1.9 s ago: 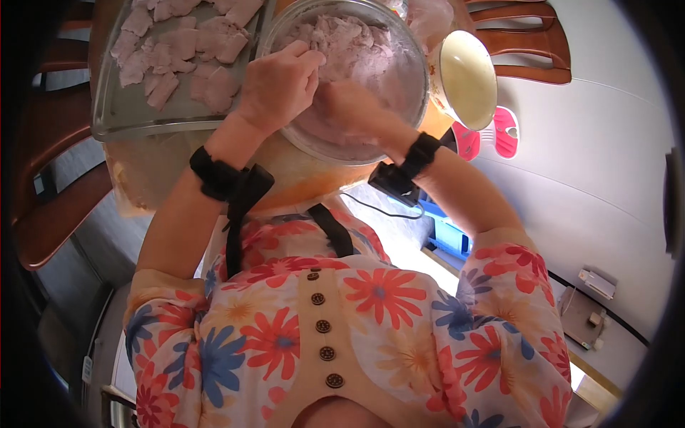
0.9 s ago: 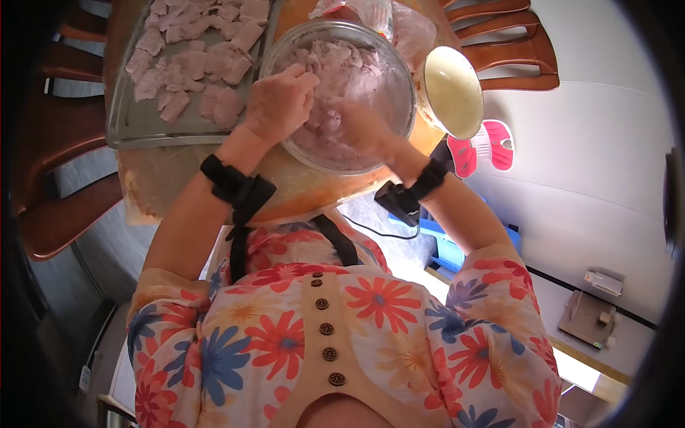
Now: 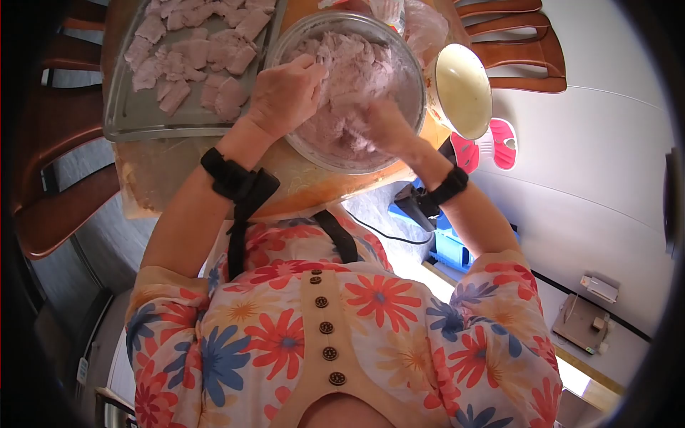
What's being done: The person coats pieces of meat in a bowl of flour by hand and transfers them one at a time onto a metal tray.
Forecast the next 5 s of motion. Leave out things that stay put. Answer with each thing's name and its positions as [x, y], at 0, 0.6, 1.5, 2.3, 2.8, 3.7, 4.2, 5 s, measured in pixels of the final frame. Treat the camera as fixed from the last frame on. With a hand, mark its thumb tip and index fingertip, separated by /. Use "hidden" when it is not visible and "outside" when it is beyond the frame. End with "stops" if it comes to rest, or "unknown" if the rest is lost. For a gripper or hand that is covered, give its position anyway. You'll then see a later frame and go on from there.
rectangular floured meat slice: [355, 126] [344, 103] [357, 103] [176, 96] stops
rounded floured meat slice: hidden hidden hidden hidden [329, 107] [339, 130] [345, 128] [338, 130]
left hand: [317, 82]/[320, 78] [317, 83]/[319, 79] [343, 99]/[339, 97] [163, 90]/[164, 89] [257, 65]/[260, 55] [319, 78]/[321, 77] stops
right hand: [344, 125]/[345, 116] [337, 98]/[335, 99] [359, 112]/[355, 101] [328, 69]/[320, 48] [325, 117]/[324, 105] [349, 130]/[346, 122] [367, 124]/[364, 111] [331, 117]/[327, 111]

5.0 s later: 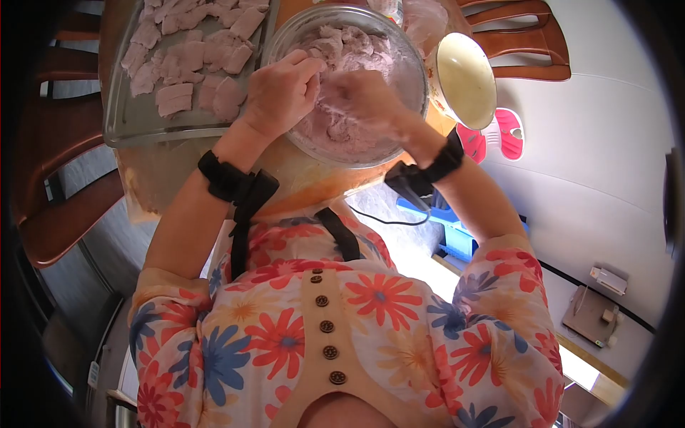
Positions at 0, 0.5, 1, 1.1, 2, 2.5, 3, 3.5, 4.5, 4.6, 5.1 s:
rounded floured meat slice: [338, 124] hidden hidden hidden [356, 112] [339, 109] [344, 106] [345, 107] [345, 110] [350, 99] [348, 95]
left hand: [313, 75]/[319, 70] [314, 76]/[319, 72] [312, 76]/[319, 71] [313, 76]/[318, 72] [314, 75]/[314, 73] [312, 74]/[314, 72] [313, 75]/[315, 73] [313, 77]/[314, 75] [312, 75]/[312, 74] [313, 76]/[315, 71] [334, 96]/[329, 81]
right hand: [330, 111]/[327, 105] [327, 127]/[335, 129] [337, 126]/[341, 128] [335, 118]/[338, 119] [359, 100]/[363, 107] [330, 105]/[338, 106] [336, 96]/[335, 88] [340, 132]/[345, 132] [338, 116]/[346, 99] [345, 108]/[348, 94] [357, 101]/[358, 92]

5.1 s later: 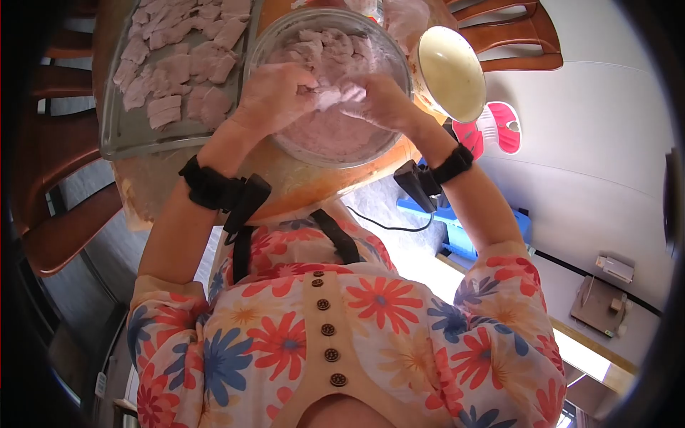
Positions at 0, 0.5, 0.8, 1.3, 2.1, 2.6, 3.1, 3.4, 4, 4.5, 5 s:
rounded floured meat slice: [330, 96] [145, 82] [129, 98] [132, 98] stops
floured meat slice: hidden [304, 71] [301, 92] [336, 113] hidden hidden [323, 114] [327, 119] [333, 123] [331, 127] [335, 131]
left hand: [315, 98]/[310, 85] [194, 66]/[199, 56] [127, 90]/[131, 88] [151, 81]/[147, 71] [300, 73]/[305, 68] stops
right hand: [340, 102]/[341, 93] [302, 92]/[301, 79] [303, 115]/[300, 102] [338, 124]/[338, 111] [317, 115]/[329, 116] [307, 114]/[312, 115] [320, 122]/[322, 116] [319, 124]/[325, 106] [318, 112]/[322, 114] [324, 130]/[330, 127] [308, 143]/[301, 136]

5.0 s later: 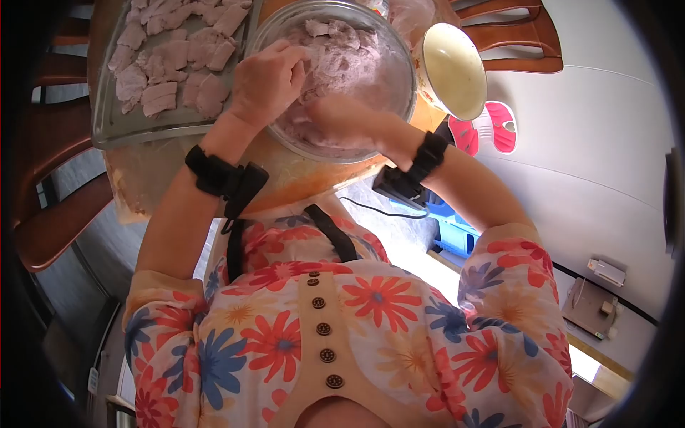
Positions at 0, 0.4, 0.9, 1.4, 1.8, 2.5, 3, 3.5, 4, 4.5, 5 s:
floured meat slice: [334, 123] [338, 127] [338, 120] [337, 113] [337, 108] [348, 87] [315, 63] [178, 52] stops
floured meat slice: hidden hidden hidden hidden hidden hidden hidden [319, 77] [359, 93] [343, 102] [334, 108]
left hand: [298, 63]/[303, 59] [299, 61]/[304, 57] [300, 62]/[304, 57] [297, 64]/[301, 58] [297, 63]/[303, 56] [333, 96]/[333, 79] [303, 75]/[301, 60] [176, 53]/[174, 48] [292, 53]/[301, 47] [301, 64]/[306, 58] [301, 64]/[305, 58]
right hand: [307, 134]/[300, 127] [337, 140]/[332, 133] [313, 109]/[318, 110] [319, 116]/[324, 117] [339, 119]/[337, 107] [355, 87]/[351, 74] [353, 86]/[344, 67] [318, 94]/[316, 80] [368, 105]/[353, 90] [336, 111]/[339, 101] [332, 118]/[327, 112]

